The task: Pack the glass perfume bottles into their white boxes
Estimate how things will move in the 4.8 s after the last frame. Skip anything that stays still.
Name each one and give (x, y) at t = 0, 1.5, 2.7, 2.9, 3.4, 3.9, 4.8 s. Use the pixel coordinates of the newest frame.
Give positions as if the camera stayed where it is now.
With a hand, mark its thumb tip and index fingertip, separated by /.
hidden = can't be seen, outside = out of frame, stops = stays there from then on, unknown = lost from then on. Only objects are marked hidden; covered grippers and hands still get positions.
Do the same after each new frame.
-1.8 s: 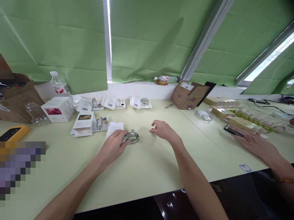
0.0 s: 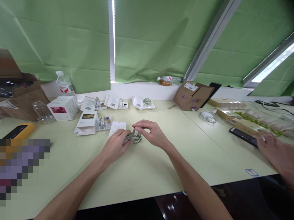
white perfume box: (118, 128) (118, 128) (118, 128) (118, 128) (118, 128) (118, 128) (119, 137)
left hand: (131, 140)/(132, 135) (132, 140)/(135, 125) (131, 139)/(135, 126) (130, 139)/(135, 126) (130, 139)/(135, 127) (132, 141)/(134, 126) (118, 133)/(112, 142)
right hand: (138, 128)/(132, 127) (137, 129)/(139, 139) (137, 129)/(139, 139) (136, 129)/(140, 139) (136, 130)/(139, 139) (136, 130)/(141, 140) (135, 140)/(137, 140)

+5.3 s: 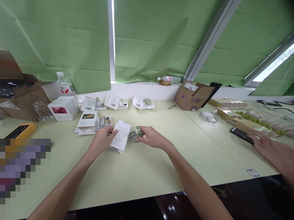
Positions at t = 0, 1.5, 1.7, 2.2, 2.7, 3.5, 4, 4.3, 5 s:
round glass perfume bottle: (135, 137) (138, 134) (138, 134) (137, 134) (137, 134) (136, 130) (140, 122) (141, 120) (131, 128)
silver perfume cap: (138, 130) (140, 128) (140, 128) (139, 128) (140, 128) (140, 127) (146, 121) (148, 122) (140, 132)
white perfume box: (120, 137) (121, 128) (122, 126) (121, 126) (122, 125) (123, 124) (125, 126) stops
left hand: (118, 130)/(117, 133) (121, 128)/(118, 120) (121, 129)/(118, 121) (120, 127)/(114, 116) (118, 128)/(121, 126) (116, 131)/(123, 128) (117, 132)/(124, 128) (117, 132)/(122, 125) (119, 133)/(124, 124)
right hand: (137, 139)/(140, 138) (139, 136)/(142, 136) (139, 135)/(142, 136) (139, 136)/(143, 136) (139, 135)/(143, 136) (137, 134)/(138, 132) (141, 126)/(141, 122) (142, 125)/(142, 119) (138, 131)/(133, 125)

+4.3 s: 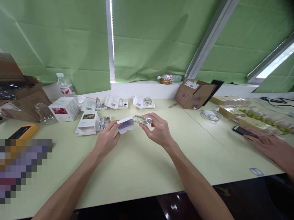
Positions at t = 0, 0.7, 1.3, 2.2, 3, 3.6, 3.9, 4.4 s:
round glass perfume bottle: (141, 120) (131, 128) (130, 131) (130, 131) (128, 135) stops
silver perfume cap: (148, 121) (140, 131) (137, 134) (138, 133) (136, 137) (135, 135) stops
white perfume box: (125, 125) (125, 126) (127, 127) (127, 130) (126, 133) stops
left hand: (117, 132)/(122, 124) (119, 132)/(124, 124) (122, 133)/(125, 124) (121, 135)/(125, 125) (122, 137)/(127, 130) (124, 137)/(128, 129) stops
right hand: (142, 124)/(142, 118) (138, 130)/(133, 124) (137, 132)/(130, 127) (135, 134)/(130, 128) (135, 137)/(128, 132) (133, 137)/(129, 131) stops

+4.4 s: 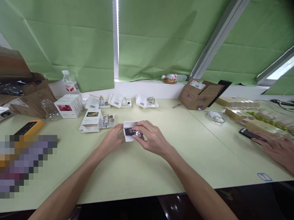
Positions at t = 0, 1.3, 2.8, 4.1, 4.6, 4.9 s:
right hand: (135, 136)/(133, 131) (136, 135)/(134, 132) (135, 135)/(133, 135) (136, 134)/(137, 138) (139, 131)/(139, 135) (140, 131)/(138, 134)

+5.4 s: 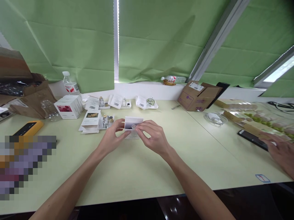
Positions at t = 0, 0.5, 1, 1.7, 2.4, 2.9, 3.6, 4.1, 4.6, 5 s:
left hand: (130, 131)/(128, 122) (128, 131)/(128, 123) (126, 126)/(127, 123) (125, 125)/(126, 123) (125, 126)/(124, 121) (125, 128)/(127, 122) (125, 128)/(127, 123) (125, 128)/(128, 124) (127, 130)/(129, 125) (127, 129)/(129, 125)
right hand: (138, 131)/(134, 129) (138, 131)/(135, 129) (142, 126)/(138, 124) (142, 125)/(139, 126) (142, 125)/(139, 121) (142, 125)/(139, 121) (142, 125)/(138, 120) (142, 125)/(138, 122) stops

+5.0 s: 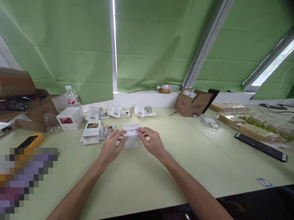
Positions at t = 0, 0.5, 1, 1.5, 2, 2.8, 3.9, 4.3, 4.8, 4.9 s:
left hand: (126, 138)/(128, 134) (126, 138)/(128, 133) (126, 138)/(128, 133) (126, 139)/(129, 133) (126, 138)/(129, 132) (126, 139)/(129, 133) (126, 139)/(128, 132) (126, 138)/(123, 126) (126, 138)/(122, 128) (126, 138)/(122, 129)
right hand: (140, 133)/(136, 132) (137, 136)/(136, 132) (137, 137)/(137, 134) (138, 136)/(136, 132) (138, 136)/(136, 131) (138, 136)/(136, 132) (138, 135)/(136, 128) (144, 128)/(142, 123) (140, 129)/(136, 131) (139, 130)/(136, 131)

